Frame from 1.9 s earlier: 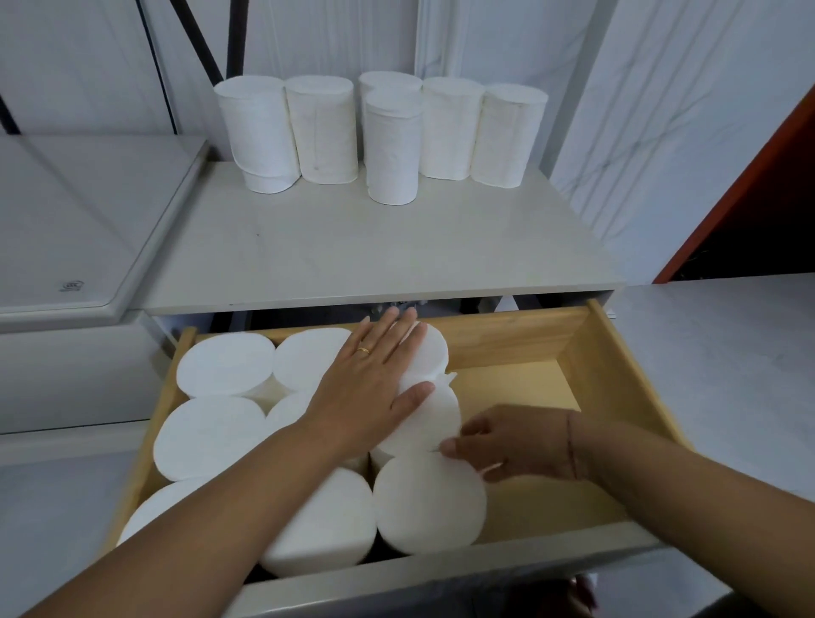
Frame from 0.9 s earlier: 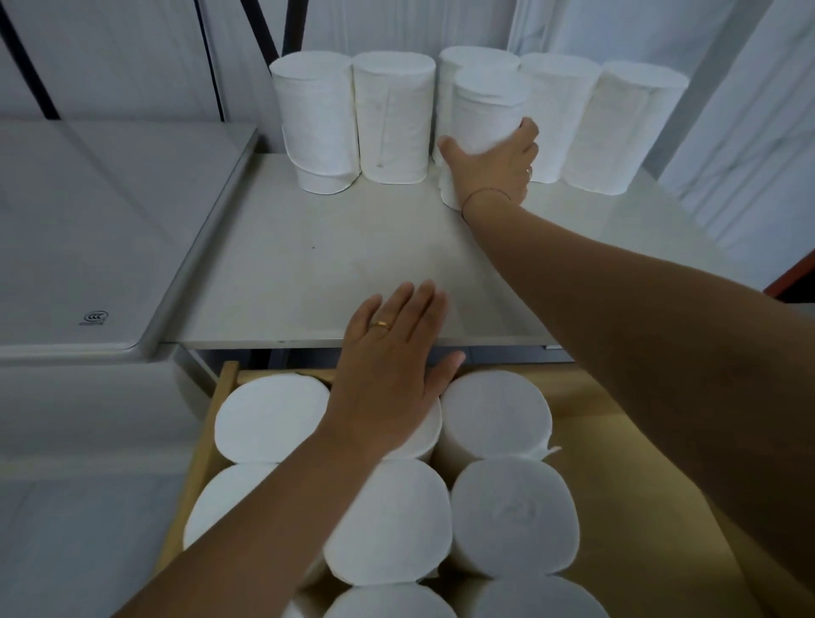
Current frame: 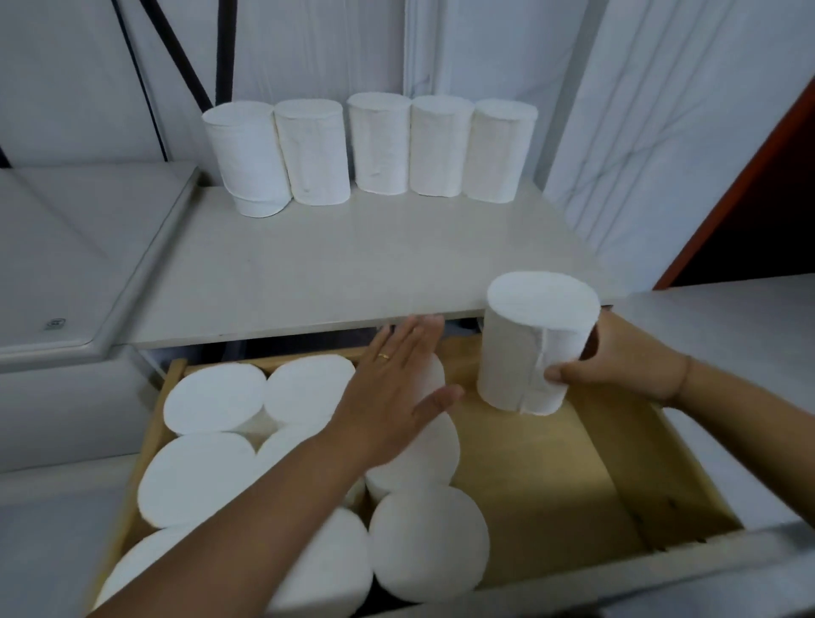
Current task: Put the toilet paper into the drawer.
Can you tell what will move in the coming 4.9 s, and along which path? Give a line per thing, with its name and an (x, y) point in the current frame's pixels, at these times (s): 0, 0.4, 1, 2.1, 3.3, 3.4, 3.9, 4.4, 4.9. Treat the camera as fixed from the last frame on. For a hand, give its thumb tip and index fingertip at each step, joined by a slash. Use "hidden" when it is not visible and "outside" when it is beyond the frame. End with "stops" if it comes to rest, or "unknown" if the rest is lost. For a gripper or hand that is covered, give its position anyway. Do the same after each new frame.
white toilet paper roll: (535, 342) (487, 385) (481, 368) stops
white toilet paper roll: (498, 150) (498, 150) (498, 150) (499, 153) (538, 424) (530, 434) (506, 448) (505, 447) (499, 442)
left hand: (458, 381)/(438, 314) (474, 398)/(462, 342) (458, 365)/(445, 310) (436, 304)/(416, 276) (534, 441)/(500, 349) (523, 448)/(497, 361) (509, 459)/(492, 366) (501, 438)/(484, 357) (417, 290)/(402, 253)
right hand: (538, 378)/(527, 306) (508, 427)/(491, 375) (500, 315)/(530, 346) (475, 156)/(508, 141) (538, 464)/(520, 388) (533, 473)/(511, 396) (506, 440)/(495, 433) (505, 406)/(520, 428) (461, 184)/(492, 171)

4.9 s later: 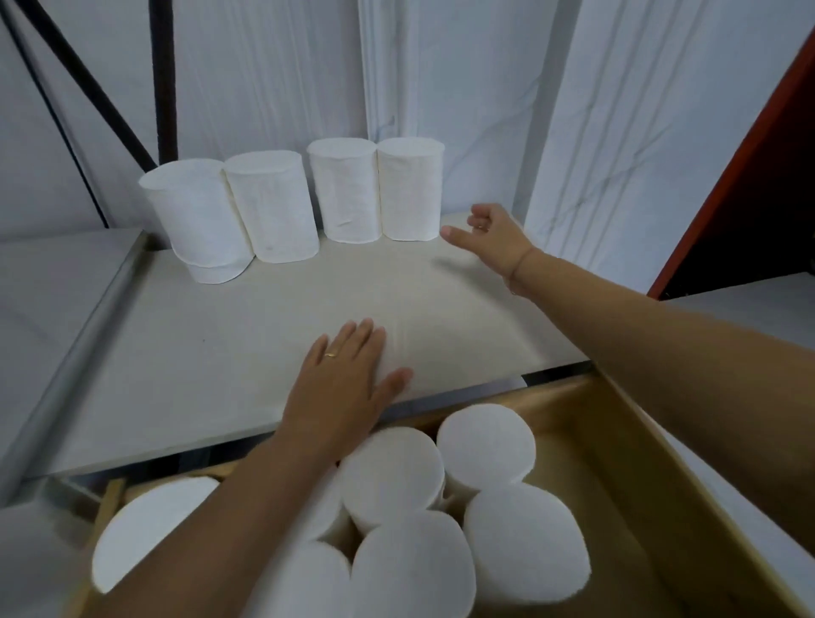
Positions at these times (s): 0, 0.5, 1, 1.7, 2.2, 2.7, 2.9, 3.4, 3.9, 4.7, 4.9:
white toilet paper roll: (411, 189) (409, 189) (468, 258) (746, 567) outside outside outside outside outside outside outside
left hand: (404, 367)/(382, 316) (403, 366)/(381, 312) (406, 372)/(384, 321) (706, 471)/(643, 422) outside/(595, 502) outside/(615, 545) (564, 612)/(549, 500) (579, 581)/(527, 466) (534, 550)/(507, 447) (558, 549)/(506, 437) (552, 548)/(509, 442)
right hand: (440, 232)/(472, 213) (390, 201)/(422, 179) (457, 287)/(457, 234) outside/(645, 451) outside/(639, 552) (695, 613)/(628, 590) outside/(620, 602) (676, 616)/(615, 580) outside/(610, 611) outside outside

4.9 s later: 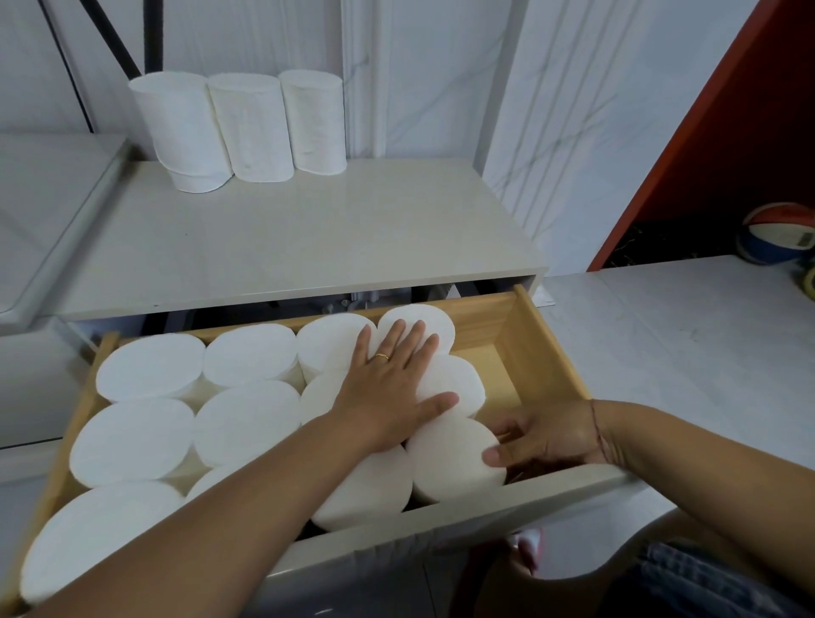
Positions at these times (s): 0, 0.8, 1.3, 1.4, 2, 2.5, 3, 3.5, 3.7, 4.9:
white toilet paper roll: (315, 121) (315, 121) (314, 122) (315, 124) (408, 207) (530, 278) (513, 313) (491, 339) (486, 336) (474, 318)
left hand: (451, 388)/(434, 325) (322, 246)/(312, 213) (321, 247)/(315, 215) (322, 247)/(316, 217) (345, 213)/(330, 200) (530, 249)/(498, 224) (511, 288)/(481, 264) (489, 313)/(464, 278) (475, 330)/(459, 286) (285, 252)/(275, 219)
right hand: (484, 457)/(461, 456) (334, 149)/(368, 130) (295, 115)/(335, 99) (294, 116)/(335, 96) (405, 221)/(410, 170) (544, 227)/(521, 231) (526, 269)/(512, 267) (495, 309)/(483, 297) (499, 296)/(489, 280) (230, 132)/(264, 110)

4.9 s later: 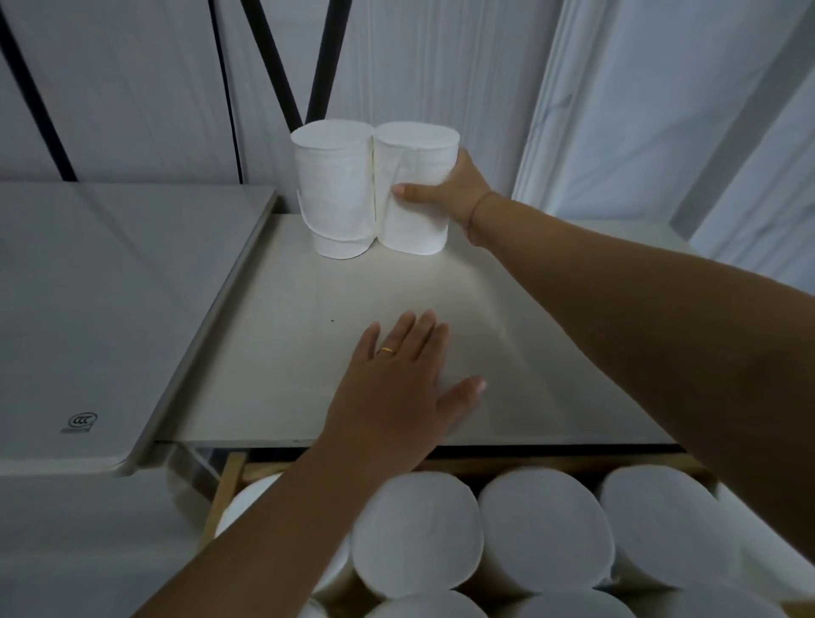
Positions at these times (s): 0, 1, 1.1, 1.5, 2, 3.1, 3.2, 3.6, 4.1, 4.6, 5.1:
white toilet paper roll: (414, 187) hidden outside outside outside hidden hidden hidden hidden outside outside
white toilet paper roll with loose end: (335, 187) (335, 187) (335, 187) (335, 187) (335, 187) (336, 187) (328, 185) (308, 184) (367, 242) (763, 457) outside
left hand: (475, 378)/(444, 310) outside outside outside/(813, 520) outside (385, 353)/(352, 303) (384, 353)/(352, 302) (384, 354)/(349, 299) (381, 350)/(338, 300) (751, 372)/(656, 324) outside

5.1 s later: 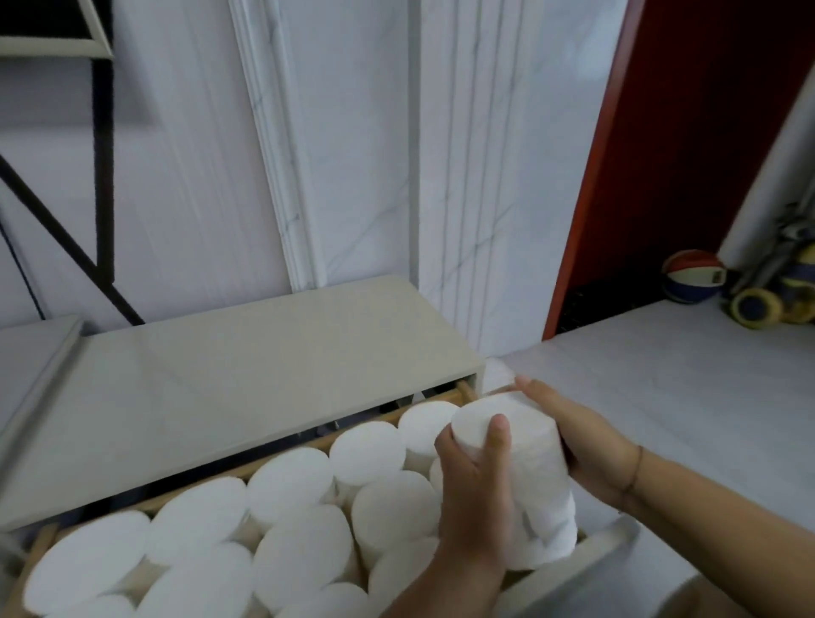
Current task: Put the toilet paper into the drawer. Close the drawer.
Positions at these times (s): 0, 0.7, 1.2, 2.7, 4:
white toilet paper roll with loose end: (520, 478) (543, 494) (530, 537) (450, 499) hidden
wooden drawer with gray front: (303, 554) (303, 554) (303, 554) (329, 534) (310, 475)
left hand: (499, 408)/(465, 403) (530, 465)/(497, 430) (513, 524)/(492, 471) outside/(249, 589) (221, 514)/(204, 448)
right hand: (515, 373)/(482, 399) (527, 445)/(496, 440) (522, 514)/(498, 486) outside/(335, 511) (301, 423)/(322, 417)

